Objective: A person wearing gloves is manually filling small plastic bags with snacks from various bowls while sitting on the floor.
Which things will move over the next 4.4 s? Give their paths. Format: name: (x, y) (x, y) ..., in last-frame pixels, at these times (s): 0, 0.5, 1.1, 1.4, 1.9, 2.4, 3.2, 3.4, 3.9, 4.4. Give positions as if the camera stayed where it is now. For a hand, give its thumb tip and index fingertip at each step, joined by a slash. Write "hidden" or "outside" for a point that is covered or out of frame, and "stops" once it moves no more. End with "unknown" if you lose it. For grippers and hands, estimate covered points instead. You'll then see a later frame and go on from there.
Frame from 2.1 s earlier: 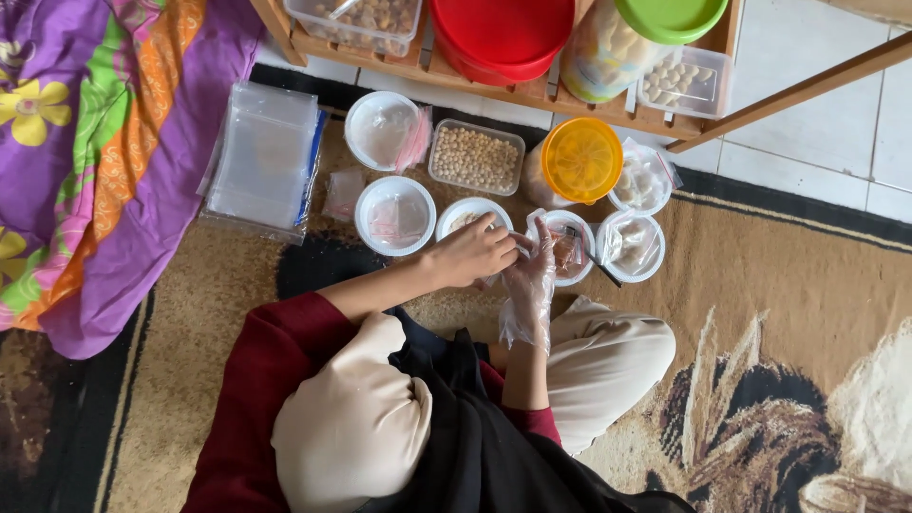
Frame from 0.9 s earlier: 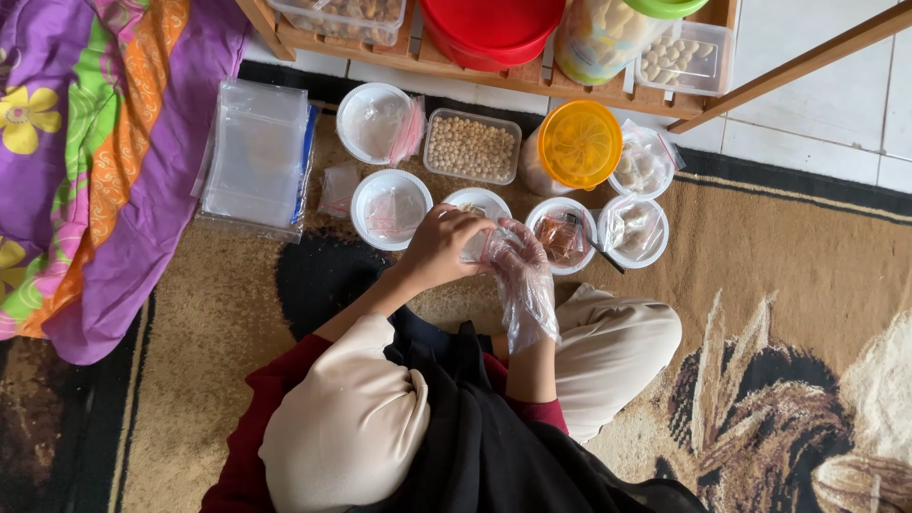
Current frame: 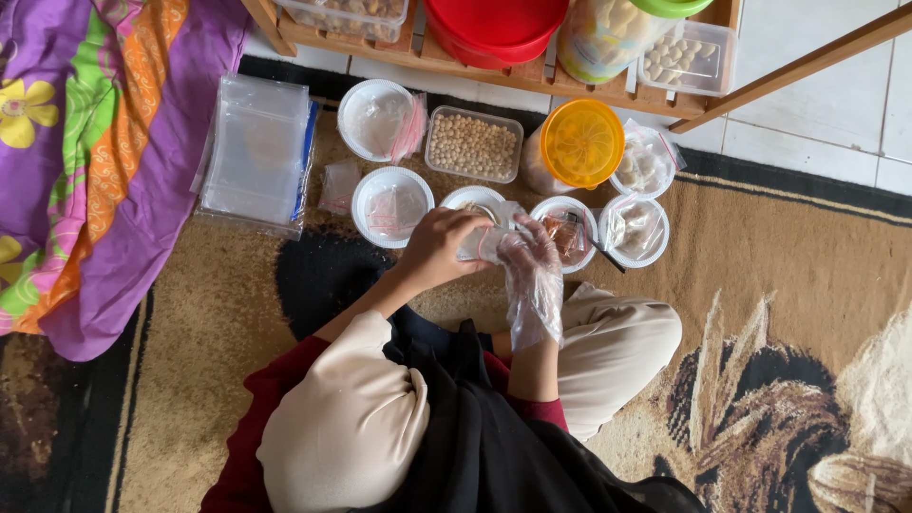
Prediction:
small clear plastic bag: (482, 244) (454, 231) (453, 234) (473, 250) (471, 256) (480, 255) stops
left hand: (492, 266)/(492, 222) (477, 251)/(468, 211) (476, 256)/(468, 213) (484, 273)/(482, 233) (483, 277)/(484, 241) (482, 274)/(486, 244) (485, 276)/(488, 240) (480, 273)/(484, 244) (475, 269)/(481, 240) (490, 278)/(488, 244)
right hand: (503, 242)/(517, 213) (512, 249)/(513, 238) (492, 270)/(496, 261) (489, 239)/(479, 245) (478, 244)/(474, 251) (480, 244)/(478, 252) (487, 258)/(491, 240) (491, 258)/(496, 232) (482, 267)/(499, 226) (488, 261)/(500, 227)

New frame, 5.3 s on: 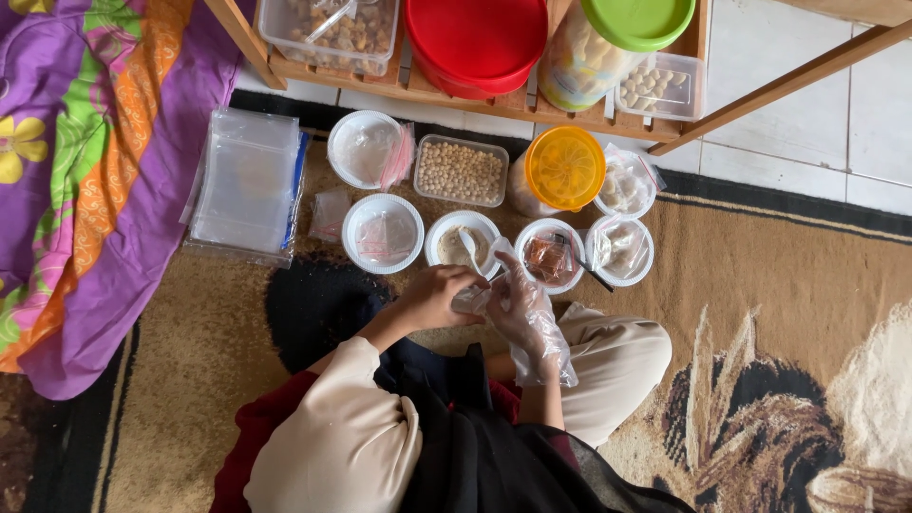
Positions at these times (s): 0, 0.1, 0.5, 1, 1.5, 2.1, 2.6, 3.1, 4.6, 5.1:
small clear plastic bag: (472, 298) (471, 298) (450, 275) (447, 278) (444, 279) (440, 276) (439, 272) (444, 260) (463, 293) (464, 293)
small white spoon: (470, 248) (470, 248) (474, 255) (473, 257) (474, 263) (475, 265) (480, 266) (488, 281) (499, 293) (503, 297)
left hand: (486, 322)/(485, 290) (487, 319)/(485, 287) (471, 296)/(463, 263) (468, 295)/(460, 262) (466, 294)/(457, 261) (462, 290)/(451, 259) (460, 287)/(449, 255) (449, 276)/(448, 246) (480, 318)/(486, 277) (483, 319)/(486, 275)
right hand: (491, 297)/(492, 258) (496, 292)/(497, 255) (476, 294)/(485, 272) (487, 290)/(488, 286) (481, 294)/(484, 288) (485, 294)/(488, 281) (495, 288)/(493, 281) (518, 303)/(517, 298) (520, 282)/(520, 279) (531, 288)/(527, 283)

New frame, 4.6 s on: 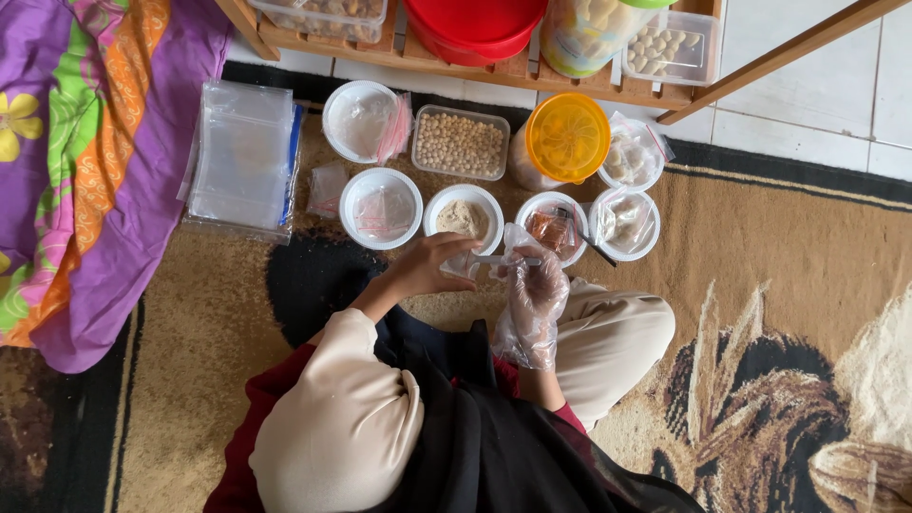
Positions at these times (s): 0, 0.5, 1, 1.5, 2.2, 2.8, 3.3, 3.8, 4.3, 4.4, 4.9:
small clear plastic bag: (459, 264) (460, 263) (463, 264) (462, 264) (466, 259) (464, 264) (437, 236) stops
small white spoon: (490, 259) (493, 263) (496, 264) (491, 265) (496, 267) (496, 263) (512, 231) (492, 234) stops
left hand: (477, 288)/(482, 246) (479, 289)/(482, 245) (480, 284)/(482, 248) (480, 286)/(482, 247) (479, 281)/(478, 243) (482, 281)/(480, 248) (453, 248)/(444, 221) stops
right hand: (515, 251)/(515, 247) (526, 256)/(522, 251) (526, 262)/(525, 257) (520, 264)/(512, 260) (536, 264)/(528, 268) (538, 261)/(531, 257) (550, 240)/(544, 234) (517, 248)/(517, 239) (520, 248)/(513, 246) stops

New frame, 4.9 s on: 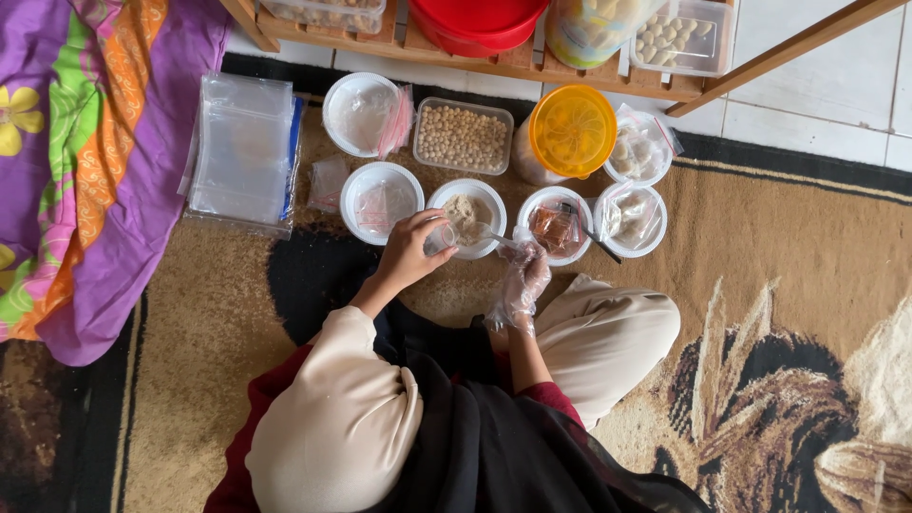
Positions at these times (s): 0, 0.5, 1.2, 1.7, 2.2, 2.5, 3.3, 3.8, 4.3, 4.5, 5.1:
small clear plastic bag: (439, 238) (443, 229) (451, 229) (451, 225) (432, 224) (433, 229) (443, 231) (454, 235) (454, 234) (449, 226) (440, 217)
small white spoon: (492, 235) (500, 233) (469, 237) (485, 236) (493, 239) (496, 239) (502, 232) (476, 242) (468, 237) (487, 236) (481, 242)
left hand: (454, 249)/(450, 222) (457, 245)/(452, 216) (466, 242)/(461, 212) (468, 238)/(456, 208) (440, 218)/(435, 200) (442, 220)/(435, 203) (460, 243)/(454, 217) (468, 248)/(466, 218) (468, 246)/(464, 215) (465, 238)/(457, 211) (444, 211)/(439, 196)
right hand: (528, 246)/(519, 242) (547, 248)/(535, 248) (485, 275)/(478, 259) (515, 274)/(506, 266) (517, 253)/(511, 258) (522, 249)/(512, 251) (554, 251)/(542, 248) (502, 256)/(495, 260) (484, 274)/(483, 273) (523, 269)/(515, 266) (514, 249)/(503, 255)

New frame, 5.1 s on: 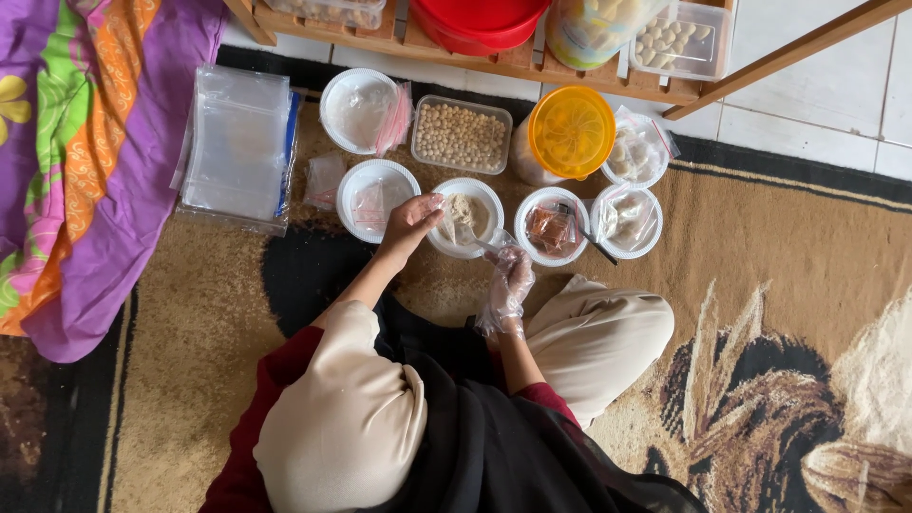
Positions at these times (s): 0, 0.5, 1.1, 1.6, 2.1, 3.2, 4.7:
small white spoon: (480, 242) (485, 240) (489, 236) (497, 235) (469, 237) (497, 235) (489, 234)
left hand: (443, 211)/(438, 195) (446, 214)/(439, 197) (449, 222)/(442, 201) (463, 241)/(458, 212) (464, 247)/(464, 215) (434, 223)/(450, 197) (453, 237)/(447, 211)
right hand: (512, 249)/(502, 255) (516, 250)/(508, 250) (526, 251)/(520, 254) (549, 259)/(534, 263) (482, 273)/(476, 269) (533, 247)/(523, 248) (519, 246)/(512, 248)

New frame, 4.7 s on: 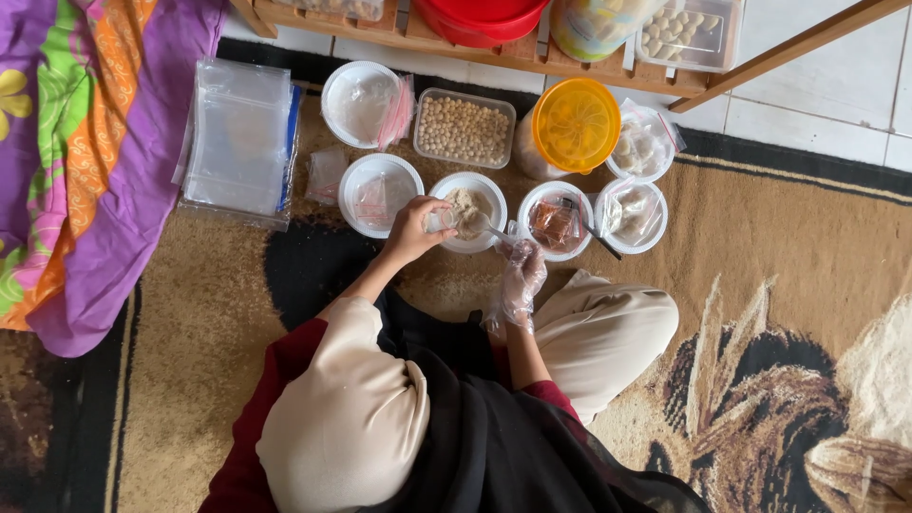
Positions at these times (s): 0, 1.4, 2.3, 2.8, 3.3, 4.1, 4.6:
small clear plastic bag: (439, 221) (447, 220) (433, 219) (428, 236) (461, 226) (479, 236) (476, 236)
small white spoon: (492, 229) (469, 233) (504, 221) (494, 226) (489, 254) hidden hidden
left hand: (456, 232)/(450, 206) (464, 234)/(457, 201) (416, 219)/(441, 189) (401, 239)/(444, 216) (458, 238)/(478, 195) (453, 243)/(462, 227) (454, 238)/(448, 228)
right hand: (522, 242)/(515, 243) (476, 274)/(477, 269) (544, 243)/(531, 241) (508, 242)/(505, 234) (516, 247)/(513, 238) (473, 247)/(476, 250) (504, 239)/(495, 227)

